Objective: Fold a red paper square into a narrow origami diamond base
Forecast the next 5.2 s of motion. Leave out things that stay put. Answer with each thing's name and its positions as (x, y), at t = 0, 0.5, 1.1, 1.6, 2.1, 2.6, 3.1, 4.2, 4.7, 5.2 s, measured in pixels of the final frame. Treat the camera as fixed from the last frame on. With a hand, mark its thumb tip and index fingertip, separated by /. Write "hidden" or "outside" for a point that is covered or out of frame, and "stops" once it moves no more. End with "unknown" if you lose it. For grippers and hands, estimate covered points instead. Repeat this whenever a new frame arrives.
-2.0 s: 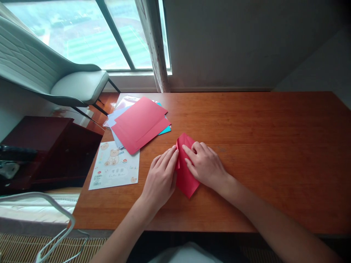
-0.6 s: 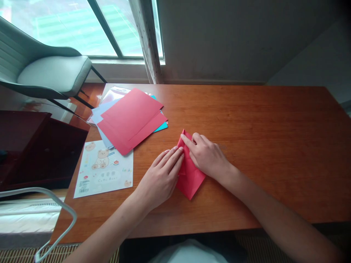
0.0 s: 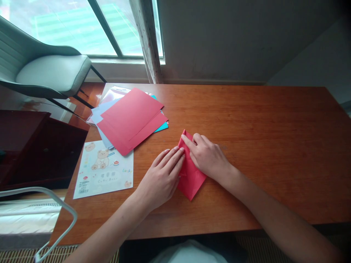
left hand: (179, 174)/(187, 156) (180, 174)/(188, 156) (180, 174)/(188, 157) (180, 174)/(188, 157) (181, 174)/(188, 156) (181, 174)/(188, 156) (180, 174)/(188, 156) (181, 174)/(187, 157) (180, 175)/(188, 157) (169, 156)/(175, 149)
right hand: (190, 150)/(182, 136) (191, 149)/(182, 136) (190, 147)/(184, 132) (188, 146)/(183, 131) (189, 146)/(183, 131) (182, 142)/(183, 135) (185, 125)/(187, 125) (176, 148)/(179, 119) (181, 132)/(176, 115) (197, 150)/(195, 145)

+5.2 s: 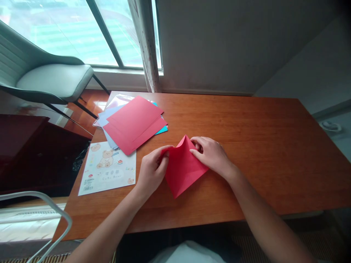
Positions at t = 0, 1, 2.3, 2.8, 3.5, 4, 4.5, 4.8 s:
creased red origami paper square: (183, 164) (190, 147) (183, 148) (185, 146) (187, 143) (185, 143) (184, 144) (183, 146)
left hand: (169, 154)/(174, 149) (167, 154)/(167, 140) (172, 154)/(173, 144) (182, 154)/(175, 136) (176, 152)/(174, 143) (167, 146)/(160, 137) (165, 146)/(156, 135) (160, 145)/(156, 140)
right hand: (193, 150)/(192, 145) (211, 134)/(206, 129) (202, 140)/(198, 134) (194, 145)/(192, 135) (198, 141)/(197, 134) (205, 138)/(208, 126) (209, 139)/(210, 126) (209, 143)/(205, 147)

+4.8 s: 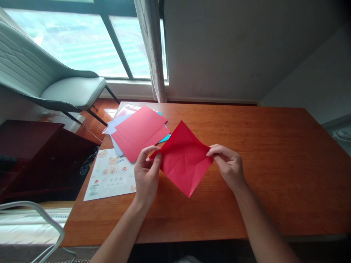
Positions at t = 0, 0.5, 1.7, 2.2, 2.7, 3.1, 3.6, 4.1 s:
creased red origami paper square: (185, 156) (186, 154) (185, 150) (189, 155) (185, 158) (184, 165) (190, 166) (192, 162)
left hand: (163, 154)/(160, 149) (163, 156)/(155, 148) (172, 159)/(167, 149) (179, 160)/(176, 149) (178, 160)/(169, 145) (178, 160)/(168, 146) (171, 157)/(168, 152) (171, 156)/(165, 150)
right hand: (211, 153)/(207, 158) (206, 153)/(202, 150) (206, 154)/(204, 148) (186, 162)/(183, 148) (185, 163)/(182, 152) (183, 163)/(181, 160) (191, 164)/(187, 163) (197, 160)/(190, 162)

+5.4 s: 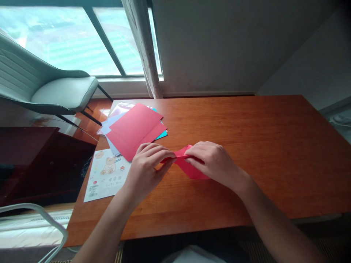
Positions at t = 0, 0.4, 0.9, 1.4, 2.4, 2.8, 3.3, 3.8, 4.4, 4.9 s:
creased red origami paper square: (188, 161) (195, 160) (196, 147) (192, 143) (189, 151) (189, 148) (191, 141) (188, 145) (186, 147) (189, 152)
left hand: (174, 158)/(175, 159) (166, 157)/(173, 154) (167, 164)/(175, 161) (166, 162)/(173, 159) (166, 157)/(171, 155) (162, 154)/(166, 154) (161, 152)/(166, 151) (170, 149)/(164, 134) (172, 151)/(165, 138) (177, 156)/(171, 139)
right hand: (187, 160)/(185, 159) (216, 139)/(221, 123) (209, 145)/(203, 146) (221, 138)/(219, 143) (197, 149)/(196, 153) (214, 142)/(210, 145) (229, 135)/(211, 126) (207, 142)/(209, 129) (199, 144)/(213, 127) (205, 144)/(203, 135)

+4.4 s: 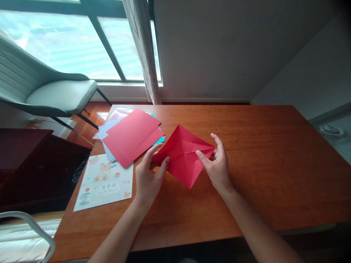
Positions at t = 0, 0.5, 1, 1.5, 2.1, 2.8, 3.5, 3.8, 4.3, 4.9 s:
creased red origami paper square: (184, 154) (187, 160) (188, 162) (187, 159) (186, 178) (185, 158) (187, 159) (186, 155) (185, 155) (181, 154)
left hand: (170, 158)/(163, 145) (174, 164)/(169, 146) (175, 184)/(172, 147) (177, 179)/(175, 150) (172, 160)/(170, 152) (165, 157)/(163, 156) (175, 165)/(172, 157) (172, 163)/(169, 155) (169, 160)/(166, 152) (171, 164)/(170, 154)
right hand: (197, 152)/(211, 135) (203, 152)/(200, 142) (203, 152)/(200, 146) (204, 151)/(200, 147) (202, 154)/(195, 145) (207, 159)/(203, 161) (203, 160)/(201, 153) (203, 160)/(202, 153) (203, 161)/(201, 153) (187, 169)/(182, 147)

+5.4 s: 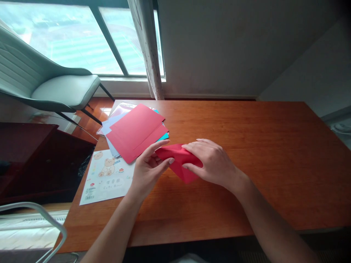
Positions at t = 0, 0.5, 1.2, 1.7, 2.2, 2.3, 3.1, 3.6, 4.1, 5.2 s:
creased red origami paper square: (185, 159) (184, 161) (184, 161) (184, 161) (186, 159) (186, 158) (189, 163) (193, 163) (191, 163) (191, 152)
left hand: (176, 159)/(169, 142) (173, 156)/(166, 146) (185, 161)/(186, 157) (183, 161)/(184, 152) (183, 161)/(183, 156) (176, 157)/(172, 149) (176, 161)/(175, 160) (179, 161)/(180, 162) (181, 159)/(181, 163) (177, 158)/(181, 157)
right hand: (185, 165)/(181, 150) (182, 169)/(182, 148) (182, 165)/(181, 143) (186, 165)/(188, 148) (191, 160)/(188, 157) (193, 159)/(190, 158) (198, 163)/(197, 165) (206, 160)/(201, 162) (209, 157)/(208, 151) (217, 144)/(214, 148)

